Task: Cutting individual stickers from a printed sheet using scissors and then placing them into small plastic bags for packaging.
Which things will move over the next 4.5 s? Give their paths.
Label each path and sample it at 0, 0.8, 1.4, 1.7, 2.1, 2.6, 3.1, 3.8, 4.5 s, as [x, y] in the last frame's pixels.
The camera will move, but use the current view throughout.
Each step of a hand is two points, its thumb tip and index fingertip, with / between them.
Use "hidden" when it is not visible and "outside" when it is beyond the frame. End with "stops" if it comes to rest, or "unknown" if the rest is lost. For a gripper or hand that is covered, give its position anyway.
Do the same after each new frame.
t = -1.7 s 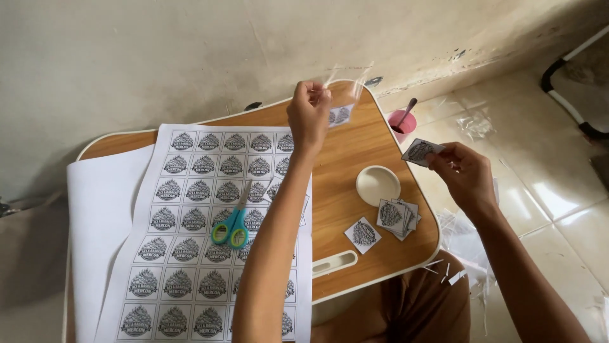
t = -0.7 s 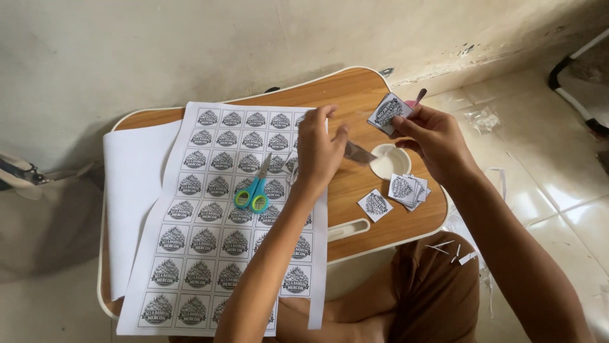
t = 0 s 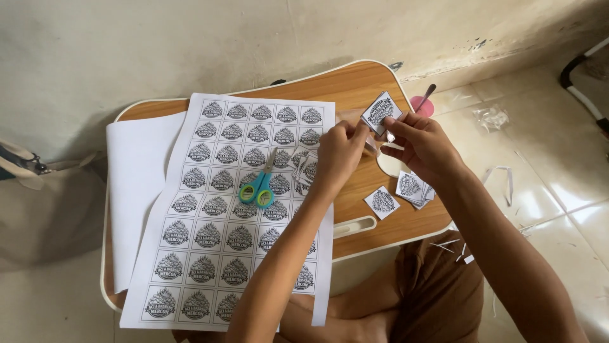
small clear plastic bag with stickers: [362, 131] [362, 146] [347, 107] [350, 119] [357, 127] [352, 138] [357, 145] [362, 150] [365, 144]
small stack of cut square stickers: [382, 113] [386, 113] [406, 102] [406, 107] [408, 111] [396, 140] [390, 156] [389, 152] [396, 143]
left hand: [371, 123]/[365, 141] [362, 137]/[350, 96] [337, 112]/[338, 117] [341, 127]/[341, 129] [348, 132]/[348, 132] [358, 151]/[358, 150] [362, 153]/[360, 156] [386, 169]/[383, 163] [358, 145]/[357, 142]
right hand: [389, 120]/[393, 126] [393, 120]/[395, 124] [413, 109]/[415, 112] [411, 114]/[412, 116] [413, 117]/[413, 118] [403, 146]/[403, 146] [398, 162]/[398, 161] [396, 158]/[396, 156] [415, 141]/[409, 139]

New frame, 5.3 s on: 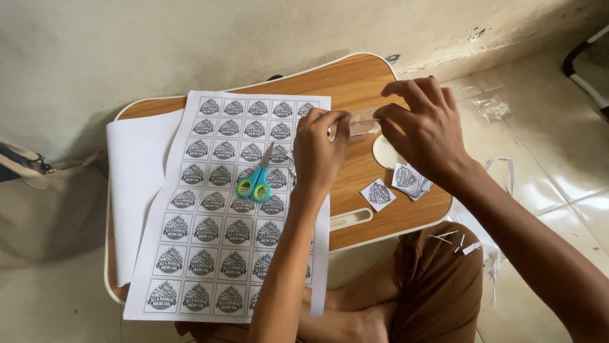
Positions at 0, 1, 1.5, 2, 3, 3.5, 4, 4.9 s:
small clear plastic bag with stickers: [358, 124] [357, 110] [352, 118] [361, 120] [379, 122] [371, 119] [373, 118] [382, 124]
small stack of cut square stickers: [368, 121] [372, 100] [368, 114] [372, 110] [389, 104] [368, 128] [369, 126] [377, 127]
left hand: [347, 119]/[348, 118] [305, 124]/[317, 124] [314, 128]/[334, 118] [324, 131]/[346, 126] [352, 134]/[368, 124] [340, 137]/[362, 128] [340, 137]/[358, 123] [352, 134]/[370, 125]
right hand: [383, 113]/[383, 115] [389, 96]/[387, 93] [387, 111]/[389, 108] [381, 111]/[395, 111] [382, 131]/[387, 120] [407, 97]/[399, 103] [404, 101]/[391, 97] [431, 113]/[396, 131]

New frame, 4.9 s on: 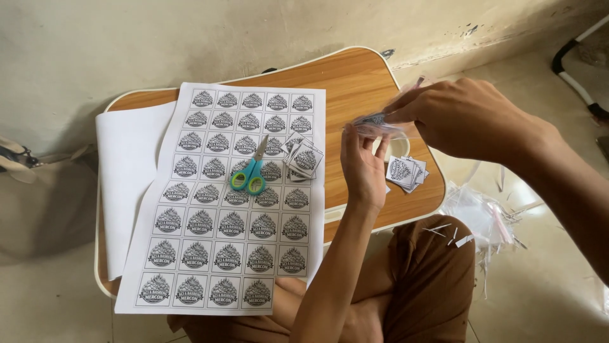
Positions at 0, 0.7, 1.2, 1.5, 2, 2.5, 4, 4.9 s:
small clear plastic bag with stickers: [379, 118] [391, 126] [399, 140] [396, 138] [398, 135] [400, 137] [390, 147] [379, 152]
small stack of cut square stickers: [374, 121] [387, 128] [398, 144] [394, 143] [396, 142] [398, 143] [391, 155] [377, 157]
left hand: [349, 127]/[367, 119] [380, 138]/[355, 115] [398, 154]/[395, 133] [392, 150]/[390, 137] [394, 150]/[392, 141] [400, 150]/[397, 134] [377, 138]/[382, 131] [363, 166]/[355, 131]
right hand: [428, 107]/[392, 125] [425, 112]/[401, 130] [427, 124]/[408, 140] [428, 122]/[402, 137] [424, 130]/[429, 129] [413, 133]/[420, 131] [420, 135]/[422, 136] [408, 147]/[396, 140]

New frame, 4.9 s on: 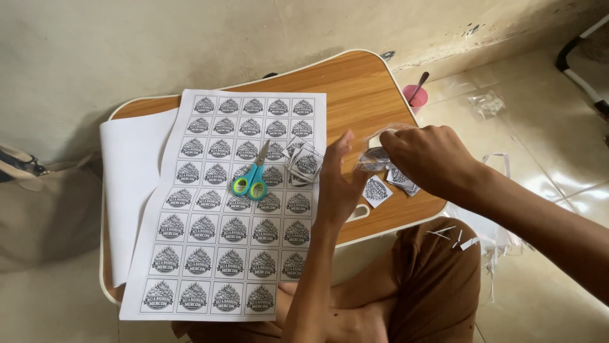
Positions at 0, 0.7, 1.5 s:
left hand: [362, 167]/[352, 133] [366, 174]/[364, 166] [364, 172]/[361, 167]
right hand: [406, 148]/[394, 141] [406, 151]/[399, 155] [390, 150]/[395, 154]

